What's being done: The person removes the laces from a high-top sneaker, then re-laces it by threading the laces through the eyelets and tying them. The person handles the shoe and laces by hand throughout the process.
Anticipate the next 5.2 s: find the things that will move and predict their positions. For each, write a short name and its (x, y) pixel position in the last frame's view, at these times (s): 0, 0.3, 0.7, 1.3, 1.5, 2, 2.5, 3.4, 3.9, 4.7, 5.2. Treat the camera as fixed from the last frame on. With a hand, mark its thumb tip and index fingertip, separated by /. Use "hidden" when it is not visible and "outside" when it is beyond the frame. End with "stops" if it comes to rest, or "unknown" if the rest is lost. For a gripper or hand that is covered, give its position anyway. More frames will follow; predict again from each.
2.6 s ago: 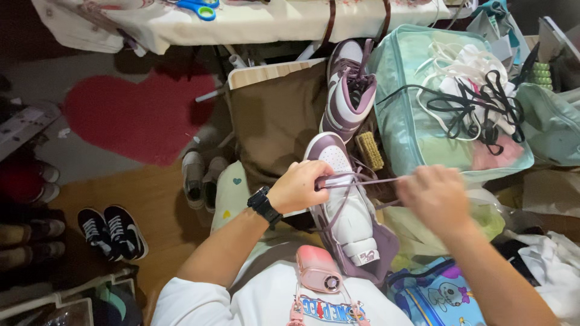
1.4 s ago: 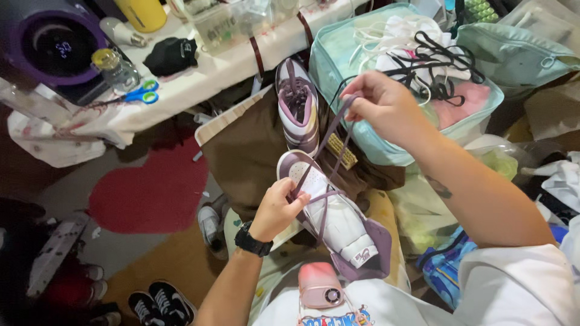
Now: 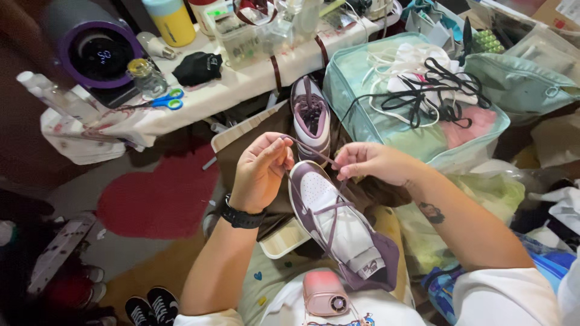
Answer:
purple shoelace: (315, 156) (315, 165) (326, 199) (337, 193) (338, 193) (339, 183) (333, 187) (321, 191) (324, 207) (326, 190) (325, 177)
left hand: (276, 143)/(286, 143) (278, 150)/(282, 151) (310, 176)/(313, 181) (338, 200)/(330, 195) (335, 198)/(328, 193) (336, 206)/(334, 202) (326, 188)/(321, 185) (323, 184)/(330, 169) (322, 177)/(326, 168) (319, 198)/(322, 176) (312, 158)/(318, 145)
right hand: (344, 172)/(338, 168) (341, 183)/(339, 183) (340, 185)/(342, 188) (345, 192)/(340, 185) (347, 193)/(339, 187) (343, 192)/(340, 185) (345, 190)/(346, 187) (326, 209)/(330, 206) (351, 216)/(345, 212) (336, 181)/(332, 168) (330, 179)/(334, 176)

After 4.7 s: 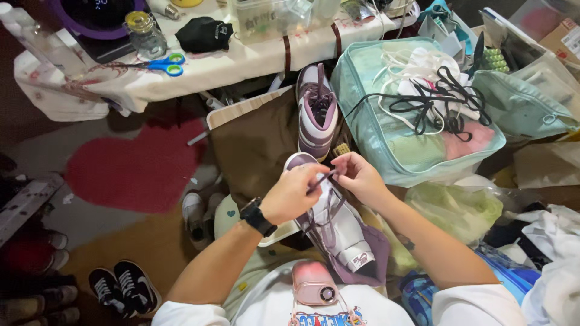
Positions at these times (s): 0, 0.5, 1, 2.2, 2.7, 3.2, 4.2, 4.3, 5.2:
purple shoelace: (326, 186) (329, 172) (328, 174) (334, 190) (337, 179) (327, 181) (329, 172) (331, 171) (312, 194)
left hand: (319, 193)/(325, 171) (321, 151)/(329, 139) (322, 145)/(326, 131) (328, 196)/(329, 192) (325, 196)/(324, 193) (317, 196)/(315, 192) (318, 191)/(319, 187) (317, 192)/(317, 189) (307, 170)/(314, 164)
right hand: (336, 177)/(333, 164) (332, 175)/(336, 172) (335, 163)/(337, 158) (342, 177)/(339, 173) (334, 187)/(331, 174) (330, 192)/(327, 183) (326, 182)/(325, 179) (326, 181)/(324, 179) (342, 183)/(335, 171)

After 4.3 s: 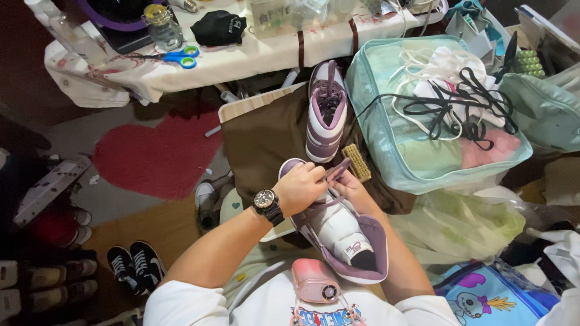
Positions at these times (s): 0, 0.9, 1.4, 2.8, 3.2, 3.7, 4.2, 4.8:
white and purple high-top sneaker: (336, 222) (339, 226) (335, 238) (345, 240) (337, 237) (332, 231) (332, 231) (337, 230)
purple shoelace: (335, 172) (312, 195) (311, 207) (411, 233) (333, 216) (334, 201) (338, 205) (344, 203)
left hand: (318, 192)/(319, 189) (308, 170)/(315, 164) (310, 168)/(317, 158) (316, 174)/(322, 169) (314, 185)/(320, 181) (317, 199)/(320, 194) (324, 197)/(329, 190) (328, 190)/(332, 186)
right hand: (330, 181)/(329, 179) (345, 185)/(339, 172) (351, 221)/(353, 216) (540, 290)/(548, 290) (399, 246)/(409, 229) (332, 228)/(345, 211) (348, 225)/(348, 217) (342, 224)/(358, 217)

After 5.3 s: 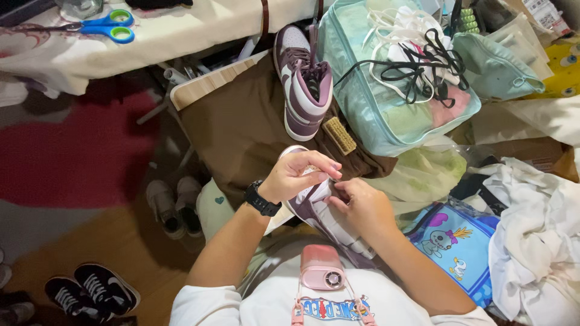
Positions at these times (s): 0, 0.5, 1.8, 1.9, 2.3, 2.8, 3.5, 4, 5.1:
white and purple high-top sneaker: (328, 211) (326, 212) (342, 199) (342, 199) (343, 199) (345, 201) (343, 201) (342, 203) (347, 194)
purple shoelace: (330, 187) (330, 188) (343, 176) (342, 176) (339, 176) (331, 175) (312, 180) (311, 181) (337, 188)
left hand: (324, 175)/(330, 173) (324, 177)/(329, 173) (318, 183)/(323, 172) (319, 183)/(323, 171) (320, 177)/(321, 162) (319, 173)/(323, 167) (317, 172)/(318, 167) (317, 170)/(316, 164) (326, 205)/(322, 154)
right hand: (329, 200)/(339, 186) (328, 205)/(335, 202) (361, 172)/(368, 170) (363, 169)/(369, 168) (357, 178)/(364, 175) (348, 176)/(345, 165) (334, 193)/(326, 189) (331, 195)/(322, 186) (411, 182)/(406, 156)

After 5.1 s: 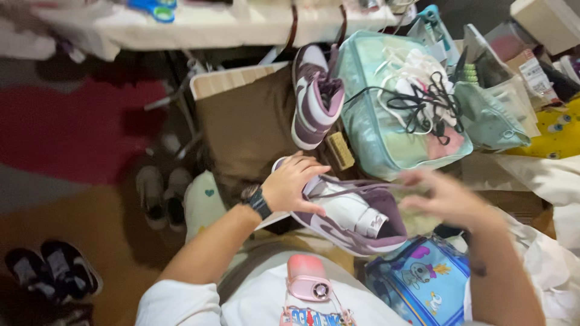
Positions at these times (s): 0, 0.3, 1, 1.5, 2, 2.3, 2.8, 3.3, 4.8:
white and purple high-top sneaker: (343, 208) (338, 219) (292, 197) (296, 206) (284, 198) (289, 205) stops
purple shoelace: (340, 188) (340, 188) (304, 170) (300, 139) (318, 116) (296, 134) (294, 121) (301, 112) (304, 88)
left hand: (323, 214)/(326, 166) (323, 214)/(304, 175) (269, 143)/(271, 127) (302, 103)/(301, 106) (327, 80)/(332, 81) (307, 83)/(307, 60) (280, 100)/(287, 105) (279, 138)/(274, 148) (290, 94)/(295, 96)
right hand: (403, 205)/(401, 181) (368, 234)/(360, 218) (328, 191)/(320, 174) (325, 152)/(331, 140) (269, 155)/(270, 148) (280, 127)/(271, 144) (296, 65)/(287, 88) (302, 47)/(299, 72) (288, 64)/(253, 71)

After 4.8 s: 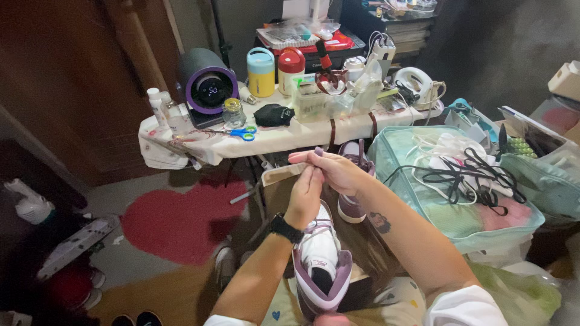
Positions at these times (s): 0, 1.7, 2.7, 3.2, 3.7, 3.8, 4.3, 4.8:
purple shoelace: (318, 163) (330, 162) (309, 206) (318, 192) (317, 213) (316, 216) (317, 224) (325, 226)
left hand: (317, 171)/(322, 173) (323, 187)/(322, 172) unknown
right hand: (311, 152)/(291, 159) (335, 127)/(310, 129) (468, 108)/(421, 99) (459, 112)/(412, 108) (411, 137)/(373, 144) (377, 173)/(362, 179) (332, 225)/(328, 220) (333, 228)/(332, 227)

